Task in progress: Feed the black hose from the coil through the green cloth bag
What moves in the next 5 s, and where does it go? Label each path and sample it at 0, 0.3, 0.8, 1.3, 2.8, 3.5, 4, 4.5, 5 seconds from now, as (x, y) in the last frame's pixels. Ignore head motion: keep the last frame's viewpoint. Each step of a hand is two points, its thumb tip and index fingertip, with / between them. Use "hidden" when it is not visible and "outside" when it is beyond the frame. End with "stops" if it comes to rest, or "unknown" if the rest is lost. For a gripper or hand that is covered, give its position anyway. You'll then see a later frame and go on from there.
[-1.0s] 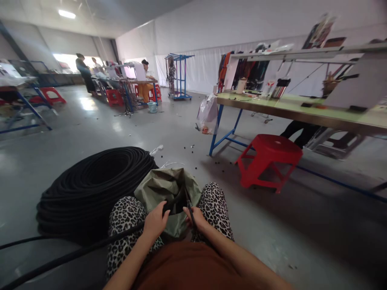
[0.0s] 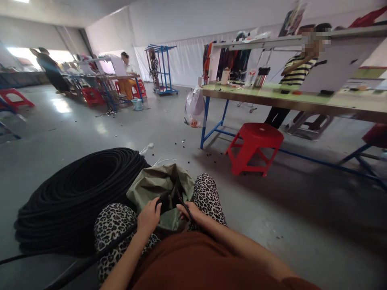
black-handled scissors: (184, 205) (182, 209) (180, 210) (179, 210) stops
right hand: (174, 206)/(179, 212) (173, 210)/(178, 217) (173, 214)/(178, 218) stops

